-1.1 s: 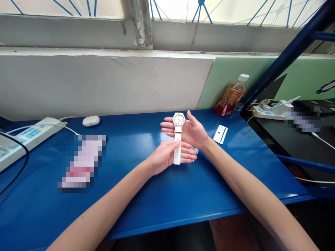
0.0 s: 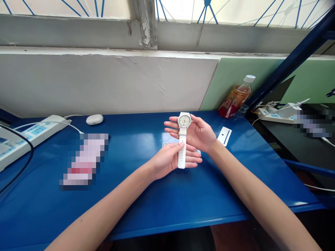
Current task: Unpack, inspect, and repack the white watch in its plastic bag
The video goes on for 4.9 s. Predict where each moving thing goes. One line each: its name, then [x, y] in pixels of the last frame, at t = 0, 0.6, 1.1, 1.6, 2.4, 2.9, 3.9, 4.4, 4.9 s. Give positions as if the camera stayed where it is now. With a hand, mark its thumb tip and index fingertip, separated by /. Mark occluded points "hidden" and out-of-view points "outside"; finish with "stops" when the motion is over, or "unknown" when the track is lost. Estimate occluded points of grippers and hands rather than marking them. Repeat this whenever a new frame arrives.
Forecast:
white wristwatch: [184, 128] [189, 131] [186, 130] [187, 131] [187, 132] [189, 132] [186, 130] [189, 136] [187, 135]
left hand: [186, 143]/[196, 151] [193, 144]/[196, 147] [191, 144]/[198, 148] [194, 148]/[202, 153] [190, 147]/[200, 150] [190, 147]/[199, 150] [190, 143]/[190, 135] [197, 148]/[198, 150] [193, 146]/[194, 147]
right hand: [189, 116]/[170, 119] [188, 114]/[185, 121] [184, 120]/[173, 118] [184, 120]/[173, 121] [198, 107]/[173, 123] [199, 109]/[174, 120] [187, 122]/[181, 122] [196, 110]/[174, 122] [203, 105]/[176, 120]

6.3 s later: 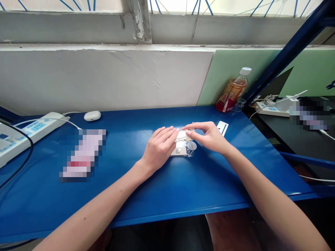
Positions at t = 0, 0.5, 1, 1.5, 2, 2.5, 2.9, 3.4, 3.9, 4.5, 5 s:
white wristwatch: [182, 135] [190, 137] [188, 139] [189, 141] [187, 143] [184, 142] [183, 141] hidden hidden hidden hidden
left hand: [177, 141]/[184, 133] [180, 155]/[180, 140] [178, 151]/[179, 137] [181, 153]/[181, 137] [179, 153]/[179, 137] [179, 152]/[178, 137] [179, 152]/[178, 137] stops
right hand: [186, 132]/[181, 131] [199, 132]/[195, 134] [195, 137]/[193, 137] [195, 146]/[189, 140] [192, 146]/[188, 138] [187, 145]/[187, 144] [187, 144]/[184, 141] [188, 143]/[180, 132] [194, 135]/[187, 130] [188, 148]/[179, 145] [193, 153]/[177, 141]

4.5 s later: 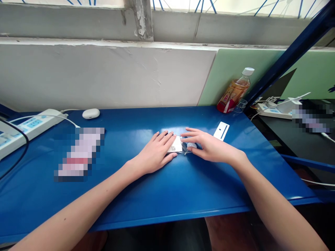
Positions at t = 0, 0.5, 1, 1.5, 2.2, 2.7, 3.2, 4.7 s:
clear plastic bag with paper insert and tag: [176, 145] [176, 145] [176, 146] [176, 146] [176, 145] [177, 146] [178, 140] [180, 152]
left hand: [177, 154]/[177, 137] [177, 155]/[176, 137] [177, 154]/[177, 137] [177, 153]/[177, 138] [176, 154]/[178, 137] [178, 155]/[179, 137] [175, 153]/[177, 131] [179, 170]/[178, 137]
right hand: [188, 148]/[178, 145] [194, 154]/[177, 141] [177, 179]/[179, 140] [174, 181]/[178, 140] [191, 140]/[179, 136] [186, 141]/[179, 139] [190, 136]/[186, 135] [185, 138]/[181, 135]

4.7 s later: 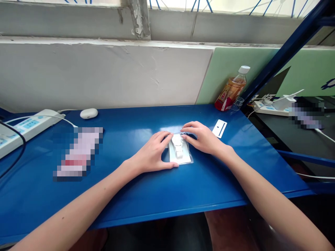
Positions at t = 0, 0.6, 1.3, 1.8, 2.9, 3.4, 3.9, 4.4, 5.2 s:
left hand: [178, 167]/[177, 135] [179, 167]/[175, 134] [180, 167]/[175, 133] [179, 167]/[174, 132] [173, 154]/[171, 137] [172, 156]/[168, 133] [172, 158]/[167, 134] stops
right hand: [183, 136]/[180, 132] [188, 165]/[181, 131] [189, 163]/[183, 131] [190, 162]/[183, 130] [192, 147]/[189, 142] [191, 152]/[186, 132] [191, 153]/[186, 134] [191, 155]/[184, 133] [195, 156]/[188, 133]

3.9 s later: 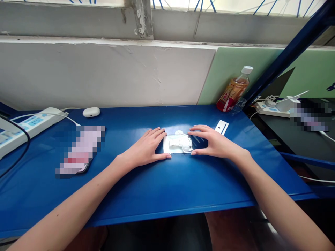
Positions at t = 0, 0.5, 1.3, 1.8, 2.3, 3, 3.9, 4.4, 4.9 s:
left hand: [173, 158]/[168, 134] [173, 158]/[169, 134] [173, 159]/[169, 135] [173, 159]/[168, 134] [174, 152]/[175, 139] [176, 157]/[177, 134] unknown
right hand: [191, 154]/[187, 134] [192, 155]/[185, 133] [195, 156]/[188, 133] [195, 158]/[189, 133] [194, 157]/[185, 139] [192, 139]/[189, 136] [189, 160]/[184, 140] [193, 158]/[187, 138] [193, 157]/[187, 137]

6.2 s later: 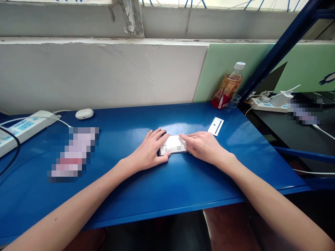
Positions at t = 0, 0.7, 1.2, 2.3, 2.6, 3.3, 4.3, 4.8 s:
white wristwatch: hidden hidden hidden [188, 140] [188, 139] [194, 136] [190, 130] [193, 128]
left hand: [170, 154]/[171, 137] [170, 153]/[170, 137] [163, 151]/[165, 134] [172, 150]/[168, 133] [172, 150]/[168, 134] [172, 150]/[168, 134] [171, 144]/[169, 119] [187, 142]/[190, 147]
right hand: [187, 143]/[179, 138] [189, 140]/[179, 131] [187, 143]/[185, 143] [195, 142]/[192, 140] [192, 145]/[188, 135] [196, 140]/[193, 137] [196, 134]/[194, 130] [191, 122]/[188, 130]

